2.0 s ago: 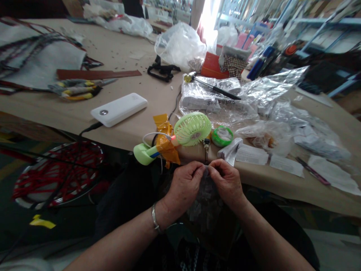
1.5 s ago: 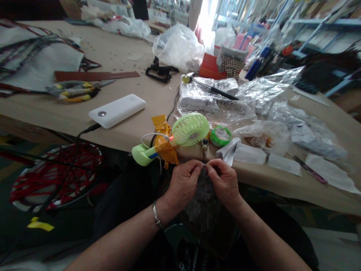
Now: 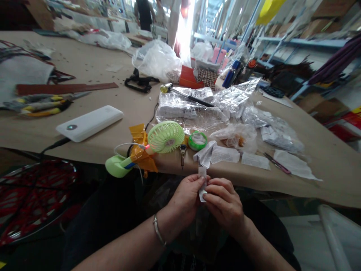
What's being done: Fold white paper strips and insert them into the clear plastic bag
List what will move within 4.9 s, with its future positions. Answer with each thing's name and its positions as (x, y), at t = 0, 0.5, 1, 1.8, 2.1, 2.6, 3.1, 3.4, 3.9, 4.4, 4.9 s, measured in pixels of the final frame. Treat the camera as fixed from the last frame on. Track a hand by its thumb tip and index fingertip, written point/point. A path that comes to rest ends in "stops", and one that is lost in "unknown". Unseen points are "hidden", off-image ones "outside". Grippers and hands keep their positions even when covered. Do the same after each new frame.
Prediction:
white paper strip: (202, 184) (200, 194) (202, 197) (203, 200) (204, 200) (198, 199) (198, 203) (202, 214) (197, 212) (195, 211) (190, 205)
white paper strip: hidden (219, 165) (203, 199) hidden hidden hidden hidden hidden hidden hidden hidden
white paper strip: hidden hidden hidden (251, 167) (231, 183) (198, 201) hidden hidden hidden hidden hidden
left hand: (209, 177)/(210, 179) (206, 184)/(208, 186) (209, 187)/(211, 190) (208, 190)/(209, 193) (209, 190)/(211, 193) (204, 190)/(204, 192) (203, 191)/(207, 193) (208, 199)/(212, 208) (204, 199)/(207, 207) (203, 200)/(205, 208) (197, 196)/(200, 203)
right hand: (208, 198)/(203, 194) (221, 173)/(217, 171) (208, 208)/(203, 211) (250, 177)/(247, 174) (236, 196)/(234, 195) (204, 214)/(199, 217) (211, 209)/(208, 196) (209, 206)/(198, 191) (205, 200)/(202, 184) (203, 200)/(198, 188) (197, 189)/(198, 192)

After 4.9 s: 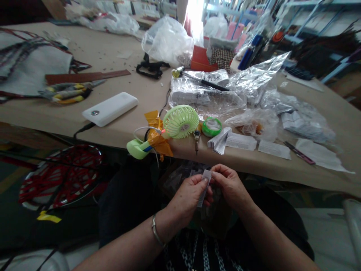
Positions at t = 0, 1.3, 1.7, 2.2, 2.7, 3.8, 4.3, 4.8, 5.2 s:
white paper strip: (204, 187) (196, 160) (196, 159) (196, 169) hidden hidden hidden hidden hidden
white paper strip: hidden hidden hidden hidden hidden (217, 172) (213, 181) (217, 181) (215, 184)
left hand: (212, 179)/(213, 185) (193, 158)/(197, 161) (193, 157)/(197, 161) (194, 166)/(198, 171) (194, 181)/(198, 181) (220, 164)/(222, 167) (216, 171)/(218, 172) (223, 175)/(226, 175) (224, 178)/(226, 179)
right hand: (211, 173)/(212, 176) (200, 158)/(199, 161) (200, 157)/(199, 160) (204, 169)/(203, 167) (216, 130)/(214, 126) (227, 185)/(220, 182) (234, 157)/(231, 149) (224, 187)/(218, 190) (219, 192)/(215, 196)

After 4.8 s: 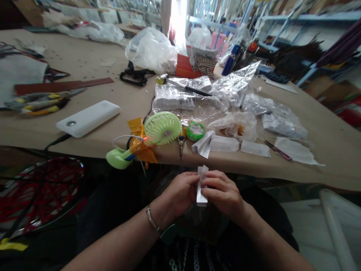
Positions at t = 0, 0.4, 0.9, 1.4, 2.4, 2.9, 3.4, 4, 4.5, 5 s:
white paper strip: (201, 185) (200, 189) (200, 190) (201, 190) (195, 192) (200, 202) (195, 197) (191, 194) (183, 175) (181, 169)
white paper strip: hidden hidden (255, 148) (225, 172) hidden hidden hidden hidden hidden hidden
left hand: (206, 179)/(209, 179) (207, 182)/(210, 183) (205, 181)/(207, 182) (205, 181)/(210, 182) (203, 181)/(205, 183) (209, 191)/(211, 196) (204, 185)/(205, 192) (197, 183)/(201, 187) (185, 178)/(189, 180) (178, 167)/(182, 170)
right hand: (208, 191)/(202, 194) (205, 196)/(200, 200) (238, 163)/(246, 150) (230, 182)/(226, 181) (204, 200)/(201, 191) (207, 195)/(199, 187) (202, 186)/(198, 173) (199, 177)/(199, 179) (186, 173)/(189, 177) (184, 166)/(184, 169)

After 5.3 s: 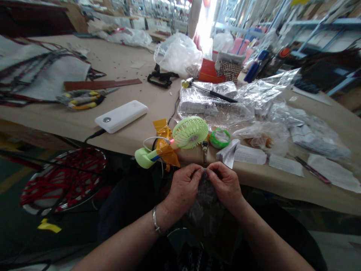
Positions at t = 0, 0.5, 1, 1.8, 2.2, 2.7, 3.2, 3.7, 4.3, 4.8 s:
white paper strip: (205, 173) (205, 171) (207, 183) hidden hidden hidden hidden hidden hidden hidden
white paper strip: hidden hidden hidden (231, 175) (223, 189) (223, 194) (223, 194) (219, 198) (221, 200) (217, 195)
white paper strip: hidden hidden hidden hidden hidden (234, 183) (223, 194) hidden hidden hidden
white paper strip: hidden hidden hidden hidden hidden hidden hidden (287, 163) (221, 194) hidden
left hand: (202, 171)/(205, 175) (201, 169)/(205, 173) (204, 183)/(208, 184) (228, 180)/(232, 185) (231, 181)/(231, 182) (230, 185)/(234, 186) (230, 188)/(230, 188) (225, 189)/(227, 191) (231, 193)/(231, 193) (225, 188)/(224, 191)
right hand: (209, 172)/(207, 174) (208, 168)/(207, 172) (223, 181)/(221, 179) (237, 189)/(230, 186) (241, 179)/(241, 165) (238, 195)/(233, 195) (227, 210)/(220, 208) (267, 179)/(274, 166) (231, 211)/(226, 211) (221, 211)/(214, 212)

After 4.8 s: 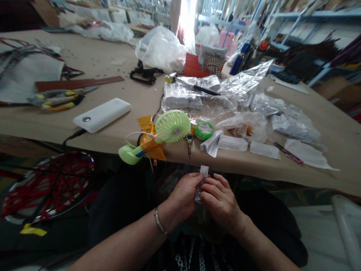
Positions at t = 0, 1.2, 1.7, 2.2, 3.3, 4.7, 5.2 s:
white paper strip: (201, 183) (201, 191) (203, 198) (200, 196) (193, 174) (189, 164) (189, 165)
left hand: (208, 176)/(208, 178) (210, 181)/(213, 188) (213, 189)/(214, 196) (211, 186)/(210, 196) (198, 176)/(198, 187) (186, 161)/(190, 168) (187, 163)/(190, 170)
right hand: (205, 197)/(199, 199) (207, 177)/(208, 180) (210, 194)/(199, 183) (205, 187)/(199, 176) (196, 171)/(198, 174) (192, 161)/(191, 164) (192, 163)/(192, 165)

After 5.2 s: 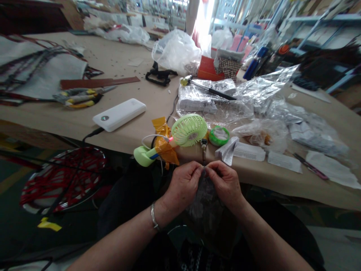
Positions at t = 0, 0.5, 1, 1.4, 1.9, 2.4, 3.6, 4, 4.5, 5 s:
white paper strip: hidden (228, 154) (232, 161) (219, 190) (218, 197) (226, 210) (221, 202) (225, 204) (217, 202) (216, 206)
white paper strip: hidden hidden hidden hidden (242, 165) (222, 199) hidden hidden hidden hidden
white paper strip: hidden hidden hidden hidden hidden hidden (276, 170) (263, 185) (216, 201) hidden
left hand: (202, 169)/(204, 176) (201, 182)/(204, 178) (217, 185)/(220, 189) (225, 181)/(226, 183) (223, 186)/(226, 189) (229, 188)/(234, 190) (225, 189)/(226, 190) (227, 190)/(232, 193) (222, 190)/(226, 190) (224, 191)/(227, 194)
right hand: (207, 170)/(206, 172) (231, 171)/(229, 161) (238, 175)/(232, 171) (234, 191)/(231, 179) (248, 171)/(243, 165) (225, 202)/(220, 203) (274, 178)/(273, 169) (264, 190)/(261, 187) (221, 206)/(214, 207) (230, 195)/(228, 185)

